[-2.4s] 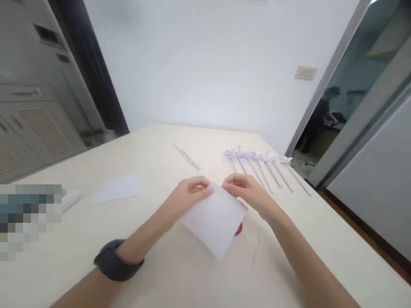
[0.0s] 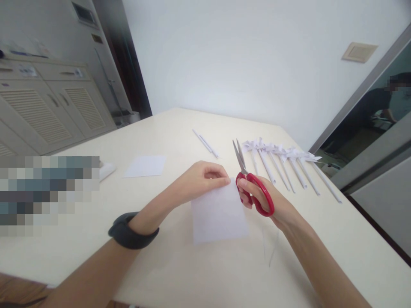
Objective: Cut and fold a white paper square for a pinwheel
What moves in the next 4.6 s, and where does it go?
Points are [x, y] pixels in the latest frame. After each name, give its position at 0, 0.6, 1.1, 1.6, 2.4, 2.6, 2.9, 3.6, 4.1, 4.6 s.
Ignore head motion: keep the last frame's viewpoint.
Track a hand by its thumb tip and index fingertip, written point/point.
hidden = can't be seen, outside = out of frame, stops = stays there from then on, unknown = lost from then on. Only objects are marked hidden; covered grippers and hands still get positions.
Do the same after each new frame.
white paper square: [218, 212] [222, 205] [224, 190] [213, 222] [215, 198] [212, 193] [210, 195] stops
red-handled scissors: [249, 181] [254, 177] [267, 171] [252, 183] [259, 181] [254, 192] [248, 198] [246, 199] [244, 199] [243, 199]
left hand: [232, 180]/[228, 188] [231, 183]/[228, 184] [231, 176]/[230, 159] [229, 205]/[233, 195] [227, 181]/[224, 185] [224, 179]/[220, 183] stops
right hand: [238, 185]/[248, 197] [243, 184]/[248, 182] [251, 177]/[255, 174] [240, 189]/[244, 185] [246, 174]/[253, 189] [242, 190]/[247, 202] [235, 201]/[243, 211] [234, 203]/[247, 210] stops

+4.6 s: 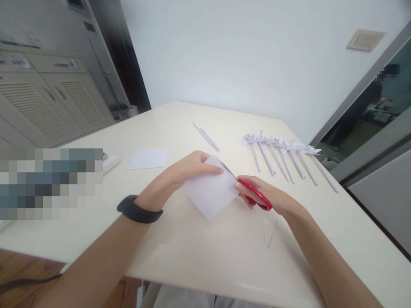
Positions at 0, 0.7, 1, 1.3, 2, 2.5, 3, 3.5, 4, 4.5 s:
white paper square: [211, 187] [212, 187] [211, 190] [212, 198] [221, 172] [223, 154] [209, 145] [213, 147] [202, 143] [193, 139]
red-handled scissors: [244, 187] [245, 187] [247, 180] [248, 175] [261, 161] [266, 159] [259, 166] [258, 166] [254, 170] [237, 181]
left hand: [225, 172]/[221, 175] [226, 172]/[222, 175] [226, 175]/[220, 178] [227, 184]/[221, 185] [213, 140]/[224, 156] [245, 181]/[242, 191] [232, 162]/[219, 182] [235, 167]/[220, 186] [230, 160]/[217, 181] [226, 154]/[218, 177]
right hand: [234, 189]/[247, 198] [233, 191]/[246, 202] [239, 183]/[253, 196] [242, 177]/[247, 186] [246, 169]/[251, 168] [248, 163]/[254, 162] [262, 155]/[249, 174] [240, 170]/[247, 168] [243, 165]/[245, 176] [231, 174]/[227, 185]

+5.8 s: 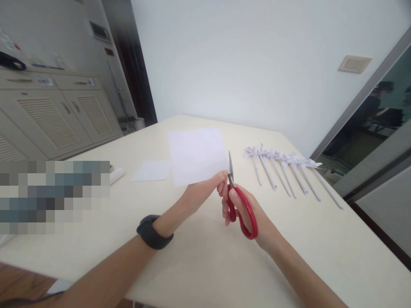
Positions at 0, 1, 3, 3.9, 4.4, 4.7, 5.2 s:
white paper square: [198, 156] [199, 157] [246, 205] [254, 186] [250, 187] [246, 186] [245, 177]
red-handled scissors: [236, 198] [236, 198] hidden [246, 218] stops
left hand: [228, 172]/[221, 191] [228, 174]/[225, 191] [232, 240]/[230, 258] [243, 204]/[223, 213] [234, 178]/[233, 186] [240, 184]/[240, 187] [241, 192]/[243, 195]

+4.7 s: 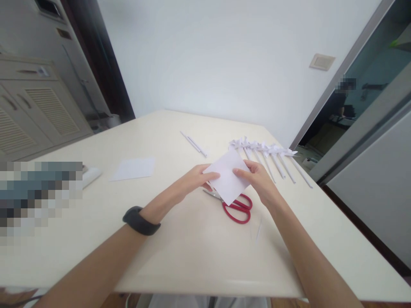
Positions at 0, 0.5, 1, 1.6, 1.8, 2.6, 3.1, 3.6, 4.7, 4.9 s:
white paper square: [229, 175] [228, 167] [222, 171] [221, 172] [225, 177] [231, 173] stops
left hand: [223, 174]/[224, 177] [225, 181]/[228, 184] [222, 178]/[228, 181] [223, 175]/[223, 184] [226, 180]/[225, 190] [223, 187]/[224, 191] stops
right hand: [235, 168]/[231, 168] [240, 165]/[231, 156] [235, 175]/[218, 170] [230, 178]/[223, 162] [224, 185]/[223, 168] [229, 179]/[226, 171] stops

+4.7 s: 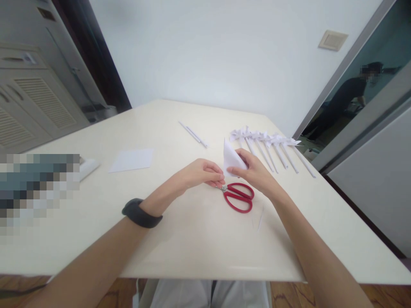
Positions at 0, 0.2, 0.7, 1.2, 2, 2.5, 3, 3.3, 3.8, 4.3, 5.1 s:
white paper square: [232, 161] [232, 161] [234, 166] [233, 168] [232, 168] [229, 163] [229, 163] [230, 164] [226, 159] [226, 159] [222, 151]
left hand: [225, 177]/[224, 178] [226, 176]/[225, 179] [225, 174]/[223, 178] [223, 174]/[222, 178] [223, 174]/[221, 177] [219, 170]/[218, 173] [219, 171]/[218, 173] [218, 170]/[217, 173] [216, 166]/[215, 170] [216, 167]/[214, 170] [212, 162]/[209, 165]
right hand: [231, 169]/[228, 160] [231, 169]/[228, 160] [236, 159]/[234, 162] [236, 162]/[235, 165] [235, 160]/[233, 161] [237, 160]/[236, 160] [237, 160]/[236, 159] [237, 161]/[235, 160] [236, 161]/[235, 160] [236, 160]/[235, 159] [240, 159]/[238, 158]

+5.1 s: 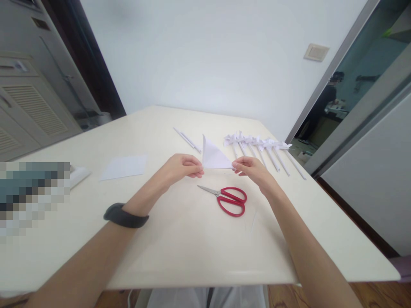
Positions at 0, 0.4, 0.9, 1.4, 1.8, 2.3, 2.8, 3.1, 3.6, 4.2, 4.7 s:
white paper square: [215, 157] [214, 156] [219, 163] [221, 168] [225, 175] [227, 179] [228, 181] [229, 182] [228, 182] [229, 185] [230, 185]
left hand: [205, 168]/[203, 170] [205, 168]/[204, 170] [209, 172]/[207, 174] [212, 176]/[210, 179] [215, 181]/[214, 184] [216, 184]/[215, 187] [217, 185]/[215, 188] [217, 186]/[214, 189] [217, 188]/[215, 191] stops
right hand: [232, 164]/[230, 163] [232, 164]/[230, 162] [231, 165]/[228, 166] [229, 168]/[227, 168] [226, 168]/[224, 168] [222, 173]/[219, 174] [224, 169]/[221, 170] [226, 170]/[225, 173] [226, 167]/[224, 168] [226, 164]/[224, 165] [228, 163]/[225, 163]

